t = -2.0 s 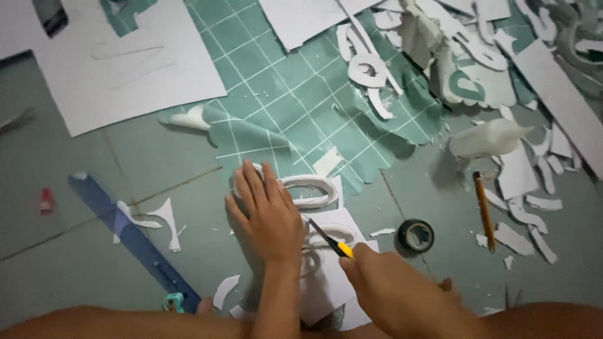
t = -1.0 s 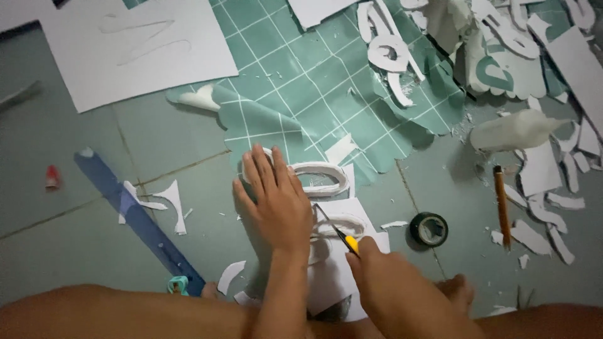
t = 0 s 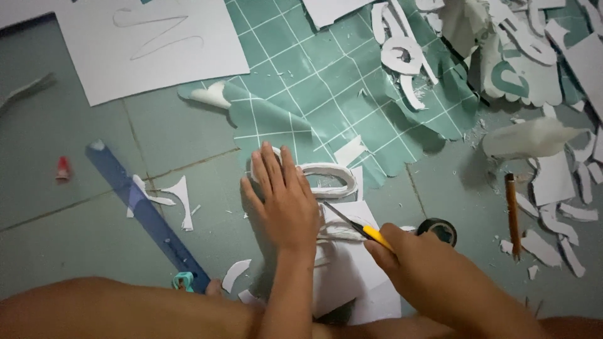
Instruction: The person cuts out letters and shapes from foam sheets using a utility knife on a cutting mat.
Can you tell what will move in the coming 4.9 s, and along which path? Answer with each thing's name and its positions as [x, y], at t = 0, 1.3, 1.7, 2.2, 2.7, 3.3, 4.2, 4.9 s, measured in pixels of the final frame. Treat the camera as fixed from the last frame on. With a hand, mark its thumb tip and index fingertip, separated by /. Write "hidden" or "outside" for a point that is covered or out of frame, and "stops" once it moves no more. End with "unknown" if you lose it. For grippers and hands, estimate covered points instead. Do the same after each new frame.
yellow and black utility knife: [374, 234] [373, 231] [374, 228] [370, 228] [372, 233] [374, 226] [373, 232] [397, 231]
right hand: [373, 251]/[390, 265] [372, 243]/[389, 250] [371, 240]/[389, 244] [369, 241]/[387, 247] [372, 245]/[389, 250] [371, 238]/[388, 244] [373, 246]/[394, 249] [390, 261]/[411, 257]

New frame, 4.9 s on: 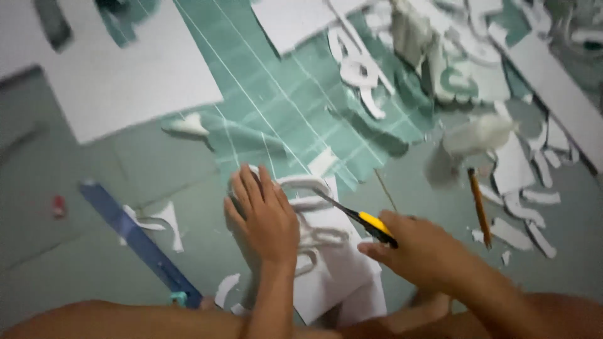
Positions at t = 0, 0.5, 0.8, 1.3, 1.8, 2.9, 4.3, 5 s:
yellow and black utility knife: [372, 222] [385, 242] [386, 241] [382, 241] [377, 232] [352, 278] [336, 266] [338, 270]
white foam sheet with raised cursive letters: [308, 235] [314, 251] [317, 246] [320, 235] [321, 233] stops
left hand: [277, 188]/[260, 167] [294, 222]/[276, 200] [291, 240]/[275, 209] [286, 243]/[280, 209] [289, 237]/[277, 204] [307, 256]/[307, 215] [311, 251]/[309, 212] [302, 239]/[306, 214]
right hand: [367, 251]/[388, 245] [374, 262]/[375, 264] [373, 260]/[378, 265] [366, 258]/[363, 262] [357, 246]/[350, 232] [353, 292]/[344, 256] [339, 290]/[345, 263] [337, 293]/[338, 282]

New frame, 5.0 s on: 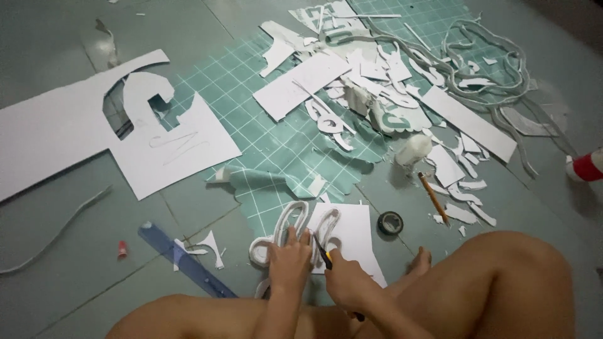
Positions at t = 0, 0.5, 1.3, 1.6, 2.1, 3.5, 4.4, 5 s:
yellow and black utility knife: [329, 258] [328, 266] [329, 270] [329, 271] [330, 278] [328, 242] [325, 244] [327, 231]
left hand: [299, 252]/[299, 230] [305, 262]/[302, 227] [306, 262]/[303, 228] [304, 261]/[303, 227] [303, 261]/[302, 228] [301, 259]/[299, 230] [298, 250]/[298, 242] [299, 254]/[298, 240]
right hand: [331, 273]/[332, 269] [329, 278]/[330, 278] [327, 281]/[327, 281] [329, 283]/[330, 282] [332, 293]/[333, 292] [347, 271]/[341, 257] [340, 279]/[338, 258] [344, 244]/[342, 245]

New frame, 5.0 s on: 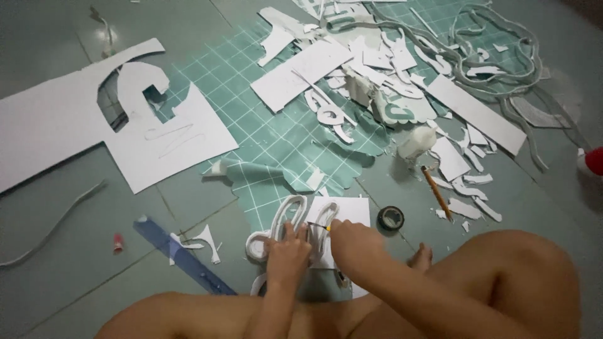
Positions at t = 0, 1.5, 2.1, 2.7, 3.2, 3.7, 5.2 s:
yellow and black utility knife: [328, 228] [335, 236] [334, 235] [334, 237] [328, 255] [332, 261] [352, 257]
left hand: [299, 249]/[298, 236] [304, 257]/[300, 226] [304, 256]/[299, 223] [302, 255]/[299, 244] [300, 242]/[298, 225] [301, 246]/[297, 229] [312, 251]/[300, 227]
right hand: [345, 242]/[343, 242] [340, 249]/[346, 249] [342, 247]/[349, 250] [350, 259]/[352, 261] [337, 272]/[341, 281] [331, 275]/[337, 291] [353, 272]/[353, 271]

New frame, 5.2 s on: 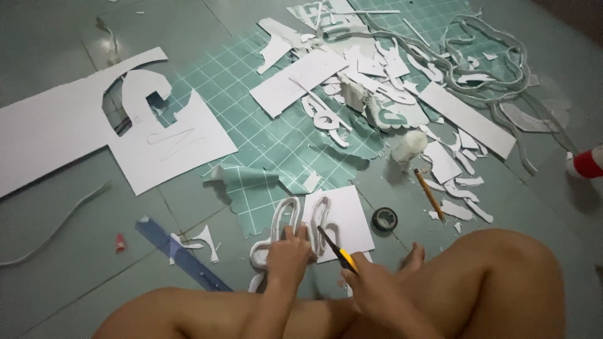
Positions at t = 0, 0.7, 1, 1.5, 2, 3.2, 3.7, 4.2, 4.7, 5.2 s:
yellow and black utility knife: [347, 258] [342, 254] [337, 247] [338, 246] [335, 249] [336, 261] [341, 267] [347, 267] [343, 250] [337, 242]
left hand: [309, 254]/[296, 230] [324, 252]/[303, 224] [323, 253]/[301, 223] [300, 249]/[299, 234] [316, 254]/[300, 237] [313, 253]/[300, 236] [316, 255]/[302, 230] [303, 245]/[301, 226] [318, 254]/[300, 223] [317, 253]/[299, 221]
right hand: [348, 272]/[348, 271] [344, 266]/[340, 247] [343, 263]/[339, 243] [340, 260]/[348, 262] [338, 264]/[347, 264] [338, 274]/[342, 286] [341, 276]/[346, 290] [342, 277]/[351, 286] [342, 263]/[351, 263] [335, 252]/[342, 255]

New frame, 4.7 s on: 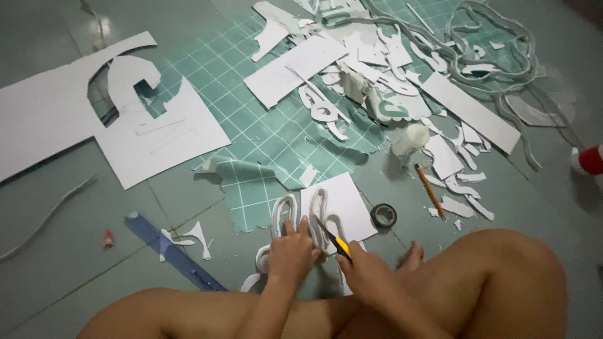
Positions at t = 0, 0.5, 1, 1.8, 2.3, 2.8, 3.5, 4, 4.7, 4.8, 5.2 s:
yellow and black utility knife: [343, 247] [336, 238] [332, 236] [330, 239] [331, 239] [330, 238] [331, 240] [343, 248] [343, 241] [341, 241] [337, 238]
left hand: [316, 249]/[298, 218] [315, 248]/[297, 216] [314, 248]/[298, 216] [316, 248]/[298, 219] [318, 249]/[298, 217] [320, 251]/[298, 222] [317, 249]/[298, 229] [317, 251]/[298, 231] [296, 216]/[290, 204] [301, 222]/[292, 203] [303, 225]/[299, 208]
right hand: [341, 260]/[350, 260] [334, 249]/[342, 251] [331, 248]/[340, 252] [329, 252]/[339, 254] [329, 250]/[335, 259] [329, 252]/[334, 257] [334, 254]/[340, 257] [344, 260]/[352, 262] [341, 253]/[349, 258] [338, 253]/[346, 260] [336, 250]/[342, 253]

